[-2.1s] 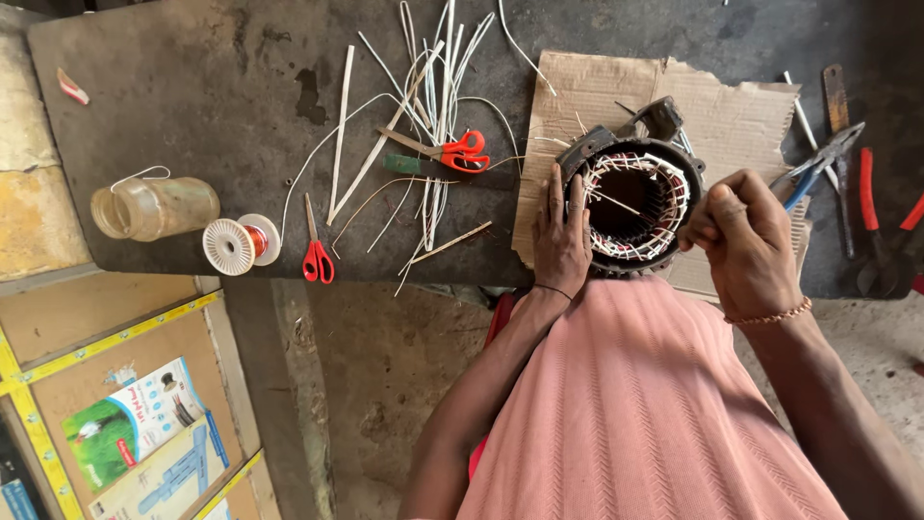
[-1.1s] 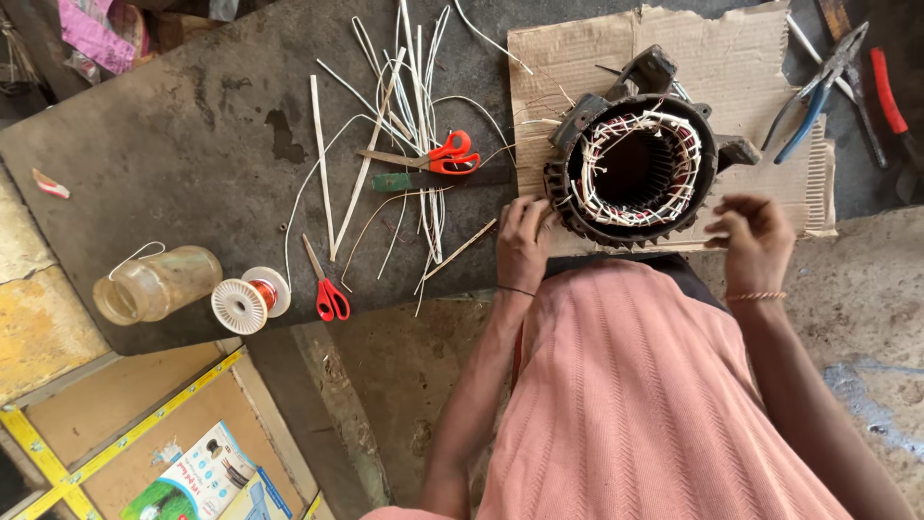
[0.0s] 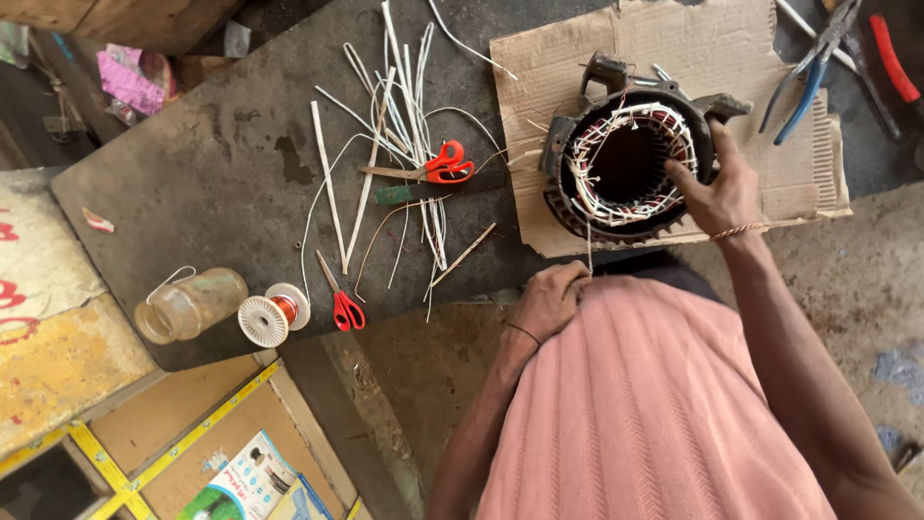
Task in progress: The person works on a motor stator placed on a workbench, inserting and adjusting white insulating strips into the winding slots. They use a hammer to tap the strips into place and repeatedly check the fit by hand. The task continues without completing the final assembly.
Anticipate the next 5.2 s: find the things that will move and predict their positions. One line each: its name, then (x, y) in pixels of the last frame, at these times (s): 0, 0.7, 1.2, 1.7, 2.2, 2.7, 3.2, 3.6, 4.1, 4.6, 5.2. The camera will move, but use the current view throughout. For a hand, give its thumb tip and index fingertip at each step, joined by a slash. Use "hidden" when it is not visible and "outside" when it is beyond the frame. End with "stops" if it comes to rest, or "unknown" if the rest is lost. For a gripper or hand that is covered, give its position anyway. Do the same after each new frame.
motor stator in dark metal housing: (628, 162) (643, 162) (643, 156) (646, 159) (642, 163) (647, 160) stops
white lacing cord: (589, 246) (595, 205) (611, 198) (613, 198) (635, 215) (623, 213) (626, 217) (626, 214) (635, 210) (643, 214) (642, 218)
left hand: (578, 283)/(582, 280) (575, 220)/(583, 202) (591, 185)/(611, 181) (592, 199)/(609, 188) (605, 223)/(615, 212) (602, 221)/(615, 209) (610, 228)/(620, 210) (598, 222)/(619, 209) (620, 217)/(631, 201) (627, 223)/(631, 213) (628, 226)/(638, 214)
right hand: (671, 166)/(718, 119) (607, 203)/(621, 197) (619, 199)/(628, 192) (615, 203)/(630, 219) (659, 216)/(662, 212) (640, 209)/(646, 210) (636, 232)/(647, 225) (636, 218)/(661, 208) (642, 210)/(661, 203) (650, 215)/(661, 207) (638, 251)/(654, 242)

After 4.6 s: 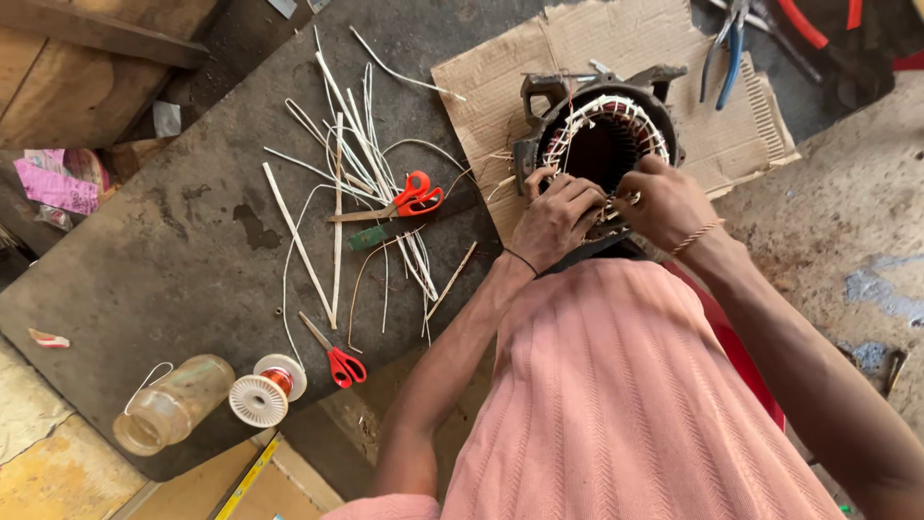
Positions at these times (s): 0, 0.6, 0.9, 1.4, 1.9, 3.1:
left hand: (599, 216)/(601, 205) (600, 218)/(607, 205) (595, 217)/(604, 204) (596, 217)/(602, 203) (598, 205)/(572, 102) (622, 231)/(601, 196)
right hand: (619, 203)/(626, 193) (615, 240)/(628, 227) (615, 223)/(630, 193) (605, 212)/(612, 198) (598, 176)/(599, 171) (618, 209)/(626, 189)

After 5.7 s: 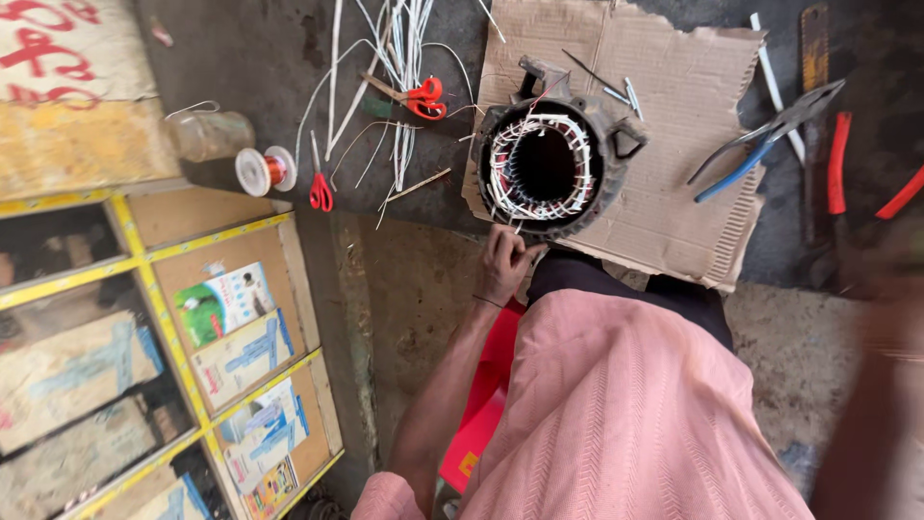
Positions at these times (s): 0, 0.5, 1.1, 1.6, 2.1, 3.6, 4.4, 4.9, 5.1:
green-handled mallet: hidden (569, 191) (600, 215) (566, 190) (614, 212) (507, 167) (546, 168) (619, 167) (653, 140)
white lacing cord: (517, 227) (545, 241) (556, 247) (544, 239) (539, 240) hidden (562, 233) (551, 236) (549, 237)
left hand: (542, 243)/(519, 245) (535, 273)/(534, 264) (540, 273)/(540, 270) (538, 281)/(543, 275) (525, 270)/(522, 260) (540, 259)/(549, 251) (545, 260)/(552, 253) (535, 264)/(540, 256) (536, 265)/(537, 258)

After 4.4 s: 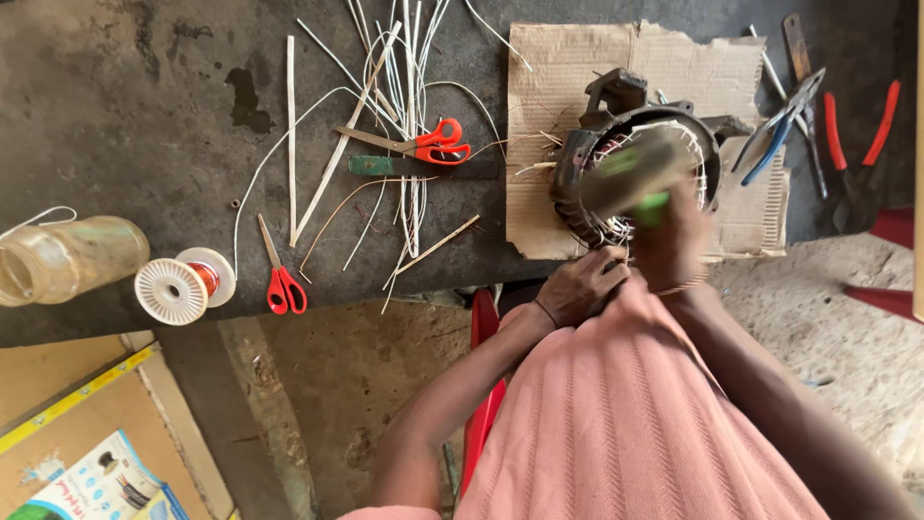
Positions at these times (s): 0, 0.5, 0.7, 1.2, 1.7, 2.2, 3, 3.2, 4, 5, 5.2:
green-handled mallet: (638, 182) (762, 157) (844, 118) (657, 195) (672, 176) (672, 169) (671, 169) (660, 189) (659, 191) (672, 200) (676, 203)
white lacing cord: (627, 248) (624, 253) (622, 255) (620, 260) (623, 258) (627, 256) (627, 259) (626, 258) (616, 263) (606, 267) (605, 267)
left hand: (616, 280)/(622, 271) (615, 287)/(620, 276) (616, 287)/(617, 279) (619, 290)/(618, 281) (618, 285)/(615, 284) (623, 283)/(619, 280) (626, 282)/(623, 279) (625, 285)/(621, 282) (619, 279)/(612, 282) (605, 286)/(601, 288) (602, 286)/(601, 284)
right hand: (632, 197)/(642, 180) (721, 193)/(756, 165) (822, 173)/(821, 149) (693, 215)/(696, 175) (685, 225)/(686, 179) (701, 219)/(686, 174) (684, 220)/(678, 173) (683, 230)/(677, 186) (670, 237)/(681, 185) (660, 245)/(692, 213) (650, 243)/(672, 212)

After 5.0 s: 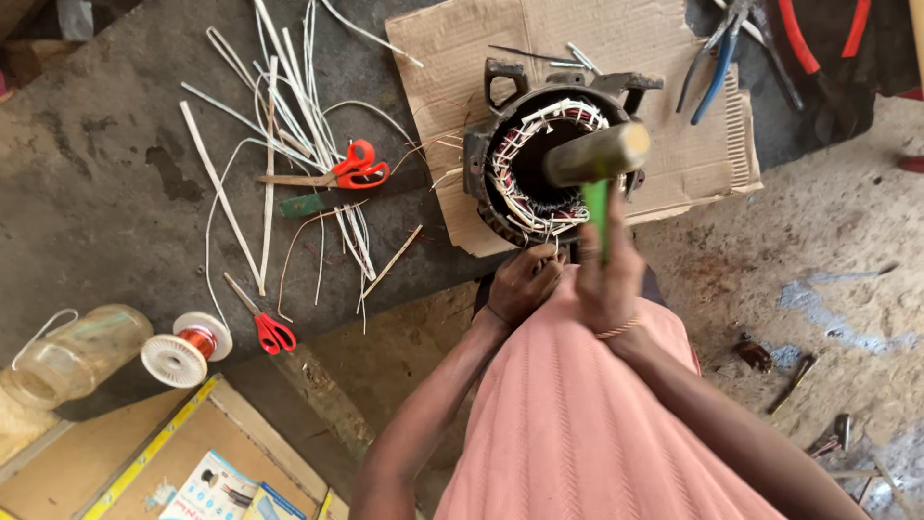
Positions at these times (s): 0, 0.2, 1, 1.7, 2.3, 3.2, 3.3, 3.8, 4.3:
green-handled mallet: (596, 169) (601, 172) (669, 225) (579, 218) (570, 179) (548, 160) (564, 155) (564, 151) (589, 86)
right hand: (593, 221)/(622, 177) (582, 222)/(600, 182) (641, 275)/(642, 250) (583, 238)/(576, 247) (585, 180)/(569, 214) (554, 161)/(536, 198) (569, 158)/(545, 192) (552, 159)/(536, 192) (595, 135)/(600, 160)

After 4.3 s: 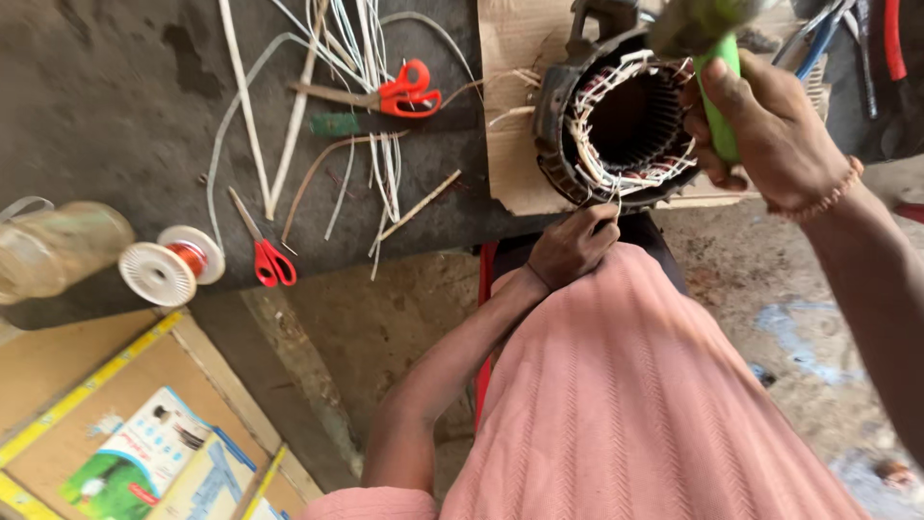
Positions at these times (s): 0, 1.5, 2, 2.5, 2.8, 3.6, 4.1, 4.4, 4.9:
green-handled mallet: (707, 36) outside outside hidden hidden hidden hidden hidden hidden
white lacing cord: (618, 205) hidden hidden (616, 189) (609, 189) (629, 191) (627, 175) (609, 162) (611, 156)
left hand: (606, 237)/(610, 232) (629, 199)/(641, 189) (593, 193)/(614, 191) (608, 222)/(616, 216) (607, 224)/(614, 217) (628, 226)/(614, 201) (619, 161)/(636, 65) (599, 150)/(611, 36) (606, 144)/(616, 49)
right hand: (702, 92)/(693, 123) (918, 196)/(890, 217) outside unknown

